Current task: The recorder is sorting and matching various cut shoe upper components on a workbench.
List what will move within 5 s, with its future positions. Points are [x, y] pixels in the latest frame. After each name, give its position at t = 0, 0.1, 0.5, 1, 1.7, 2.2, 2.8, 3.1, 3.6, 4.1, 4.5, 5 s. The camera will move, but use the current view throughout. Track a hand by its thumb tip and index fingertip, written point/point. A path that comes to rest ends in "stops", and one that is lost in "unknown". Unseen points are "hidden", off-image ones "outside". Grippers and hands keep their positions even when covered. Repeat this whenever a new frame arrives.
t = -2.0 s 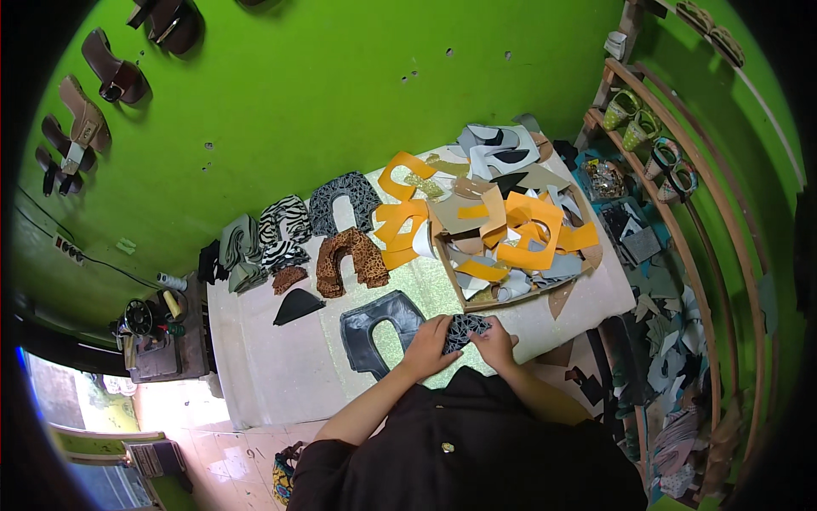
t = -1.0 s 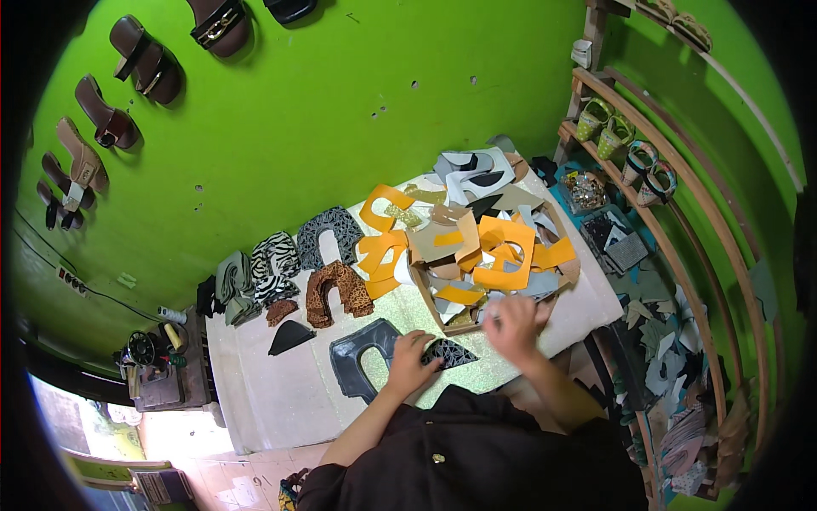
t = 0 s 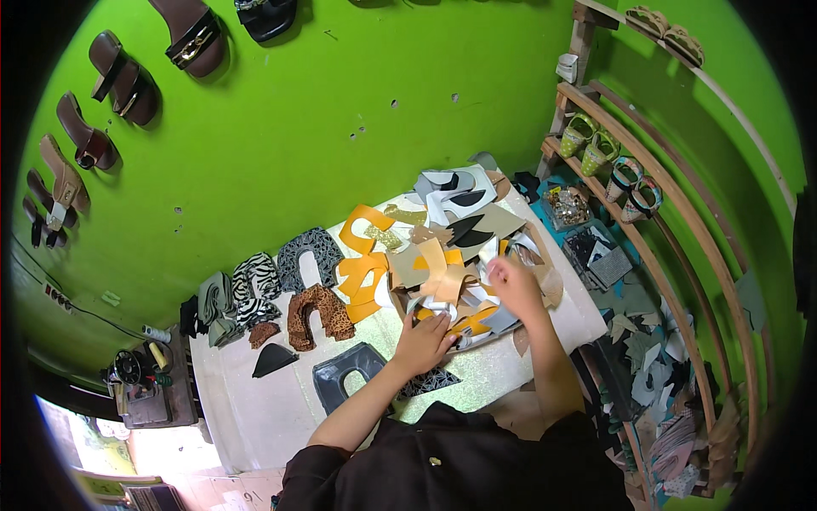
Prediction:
black-grey web-patterned fabric piece: hidden hidden hidden hidden hidden hidden hidden [511, 270] [467, 287] [412, 278] [407, 280] [393, 285]
black-grey web-patterned fabric piece: hidden hidden hidden hidden hidden hidden hidden hidden hidden [503, 272] [509, 254] [488, 242]
left hand: [452, 338]/[446, 318] [455, 338]/[449, 319] [437, 329]/[438, 321] [451, 321]/[454, 301] [461, 311]/[462, 295] [459, 312]/[460, 297] [459, 310]/[460, 294] [458, 311]/[464, 298] [448, 306]/[447, 301] [396, 303]/[396, 297] [391, 303]/[388, 296] [383, 307]/[386, 296]
right hand: [488, 275]/[490, 267] [499, 257]/[505, 251] [495, 277]/[486, 273] [503, 269]/[518, 245] [481, 309]/[478, 300] [511, 310]/[508, 302] [503, 305]/[502, 293] [527, 278]/[528, 270] [504, 294]/[493, 275] [505, 281]/[509, 276] [518, 257]/[521, 257] [504, 249]/[504, 248]

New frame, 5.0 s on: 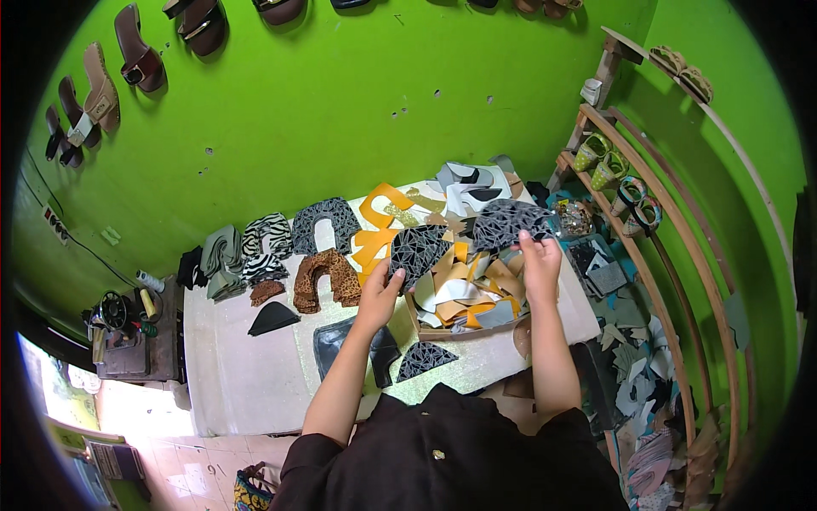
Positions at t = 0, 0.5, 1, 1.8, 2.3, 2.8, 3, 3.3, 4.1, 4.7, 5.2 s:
black-grey web-patterned fabric stack: [424, 359] [424, 359] [424, 359] [424, 359] [424, 359] [428, 358] [429, 363] [433, 373] [426, 368] [300, 356] [232, 316]
black-grey web-patterned fabric piece: [416, 252] [419, 258] [424, 337] [439, 391] [436, 386] [429, 357] [429, 363] [433, 374] [428, 368] [305, 355] [236, 316]
black-grey web-patterned fabric piece: [509, 224] [476, 251] [431, 332] [439, 391] [436, 386] [429, 357] [429, 363] [433, 374] [428, 368] [305, 355] [236, 316]
left hand: [404, 271]/[407, 262] [405, 279]/[408, 267] [407, 352]/[407, 338] [424, 398]/[425, 379] [418, 396]/[419, 383] [412, 373]/[404, 358] [417, 375]/[409, 353] [424, 382]/[424, 359] [409, 378]/[414, 360] [300, 371]/[280, 349] [232, 330]/[221, 316]
right hand: [523, 230]/[522, 232] [497, 257]/[502, 266] [462, 344]/[485, 290] [454, 394]/[451, 371] [454, 388]/[452, 373] [444, 363]/[451, 345] [442, 368]/[448, 354] [450, 375]/[444, 367] [447, 373]/[443, 360] [329, 364]/[328, 346] [251, 324]/[250, 312]

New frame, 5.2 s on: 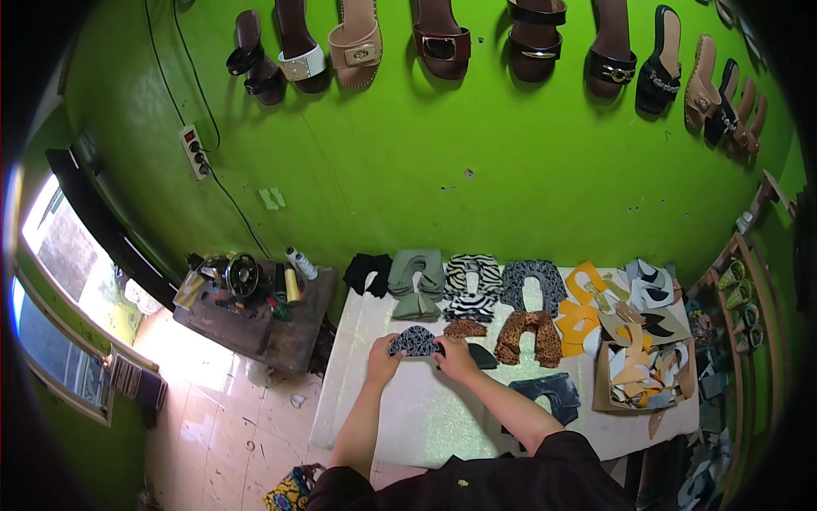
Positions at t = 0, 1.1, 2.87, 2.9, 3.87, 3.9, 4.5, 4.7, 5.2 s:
black-grey web-patterned fabric piece: hidden hidden hidden hidden hidden hidden hidden [652, 377] [674, 365]
tan leather strip: [631, 338] [631, 338] [631, 338] [631, 338] [621, 349] [620, 349] [619, 352] [617, 352] [625, 358]
left hand: [403, 353]/[395, 335] [417, 377]/[411, 362] [620, 408]/[619, 402] [620, 409]/[620, 401] [624, 362]/[612, 365] [623, 362]/[611, 364] [618, 361]/[610, 351] [617, 360]/[608, 355] [618, 340]/[609, 331]
right hand: [432, 355]/[435, 343] [493, 386]/[498, 370] [676, 360]/[684, 347] [674, 364]/[682, 349] [664, 377]/[667, 374] [662, 379]/[665, 377] [645, 388]/[643, 389] [660, 378]/[659, 379] [692, 364]/[686, 366]

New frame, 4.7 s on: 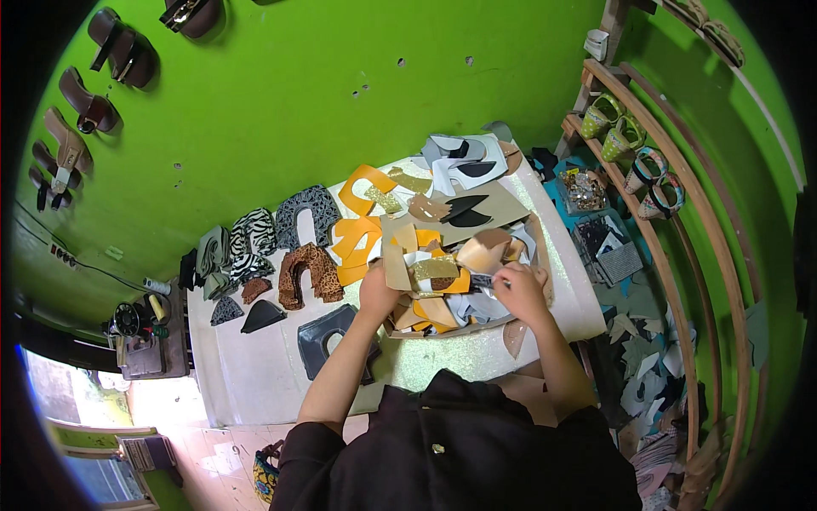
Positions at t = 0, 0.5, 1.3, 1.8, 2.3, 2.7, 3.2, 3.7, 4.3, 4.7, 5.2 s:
black-grey web-patterned fabric piece: [483, 280] [490, 266] [399, 283] [397, 279] [379, 315] [311, 340] [231, 362] [228, 348] [233, 347] [231, 321] [241, 309]
small brown leopard-print piece: hidden hidden hidden [477, 263] [461, 294] [381, 302] [263, 290] [260, 290] [259, 292] [266, 286] [266, 286]
left hand: [411, 272]/[400, 269] [377, 255]/[370, 246] [387, 298]/[385, 303] [382, 296]/[382, 299] [363, 331]/[363, 329] [293, 351]/[299, 349] [228, 379]/[226, 371] [223, 364]/[222, 357] [228, 362]/[228, 354] [224, 335]/[224, 329] [232, 311]/[223, 305]
right hand: [496, 280]/[498, 280] [524, 259]/[518, 262] [464, 299]/[472, 265] [493, 269]/[498, 264] [460, 288]/[461, 265] [374, 298]/[377, 281] [269, 285]/[267, 279] [272, 296]/[268, 281] [267, 298]/[265, 290] [234, 312]/[239, 313] [248, 310]/[259, 311]

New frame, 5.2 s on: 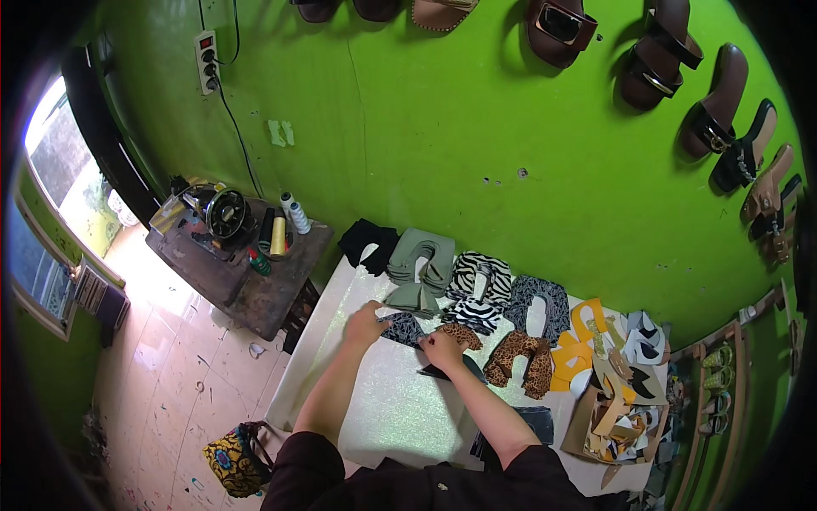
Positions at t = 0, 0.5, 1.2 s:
left hand: [391, 324]/[379, 307] [395, 335]/[389, 321] [392, 342]/[389, 326]

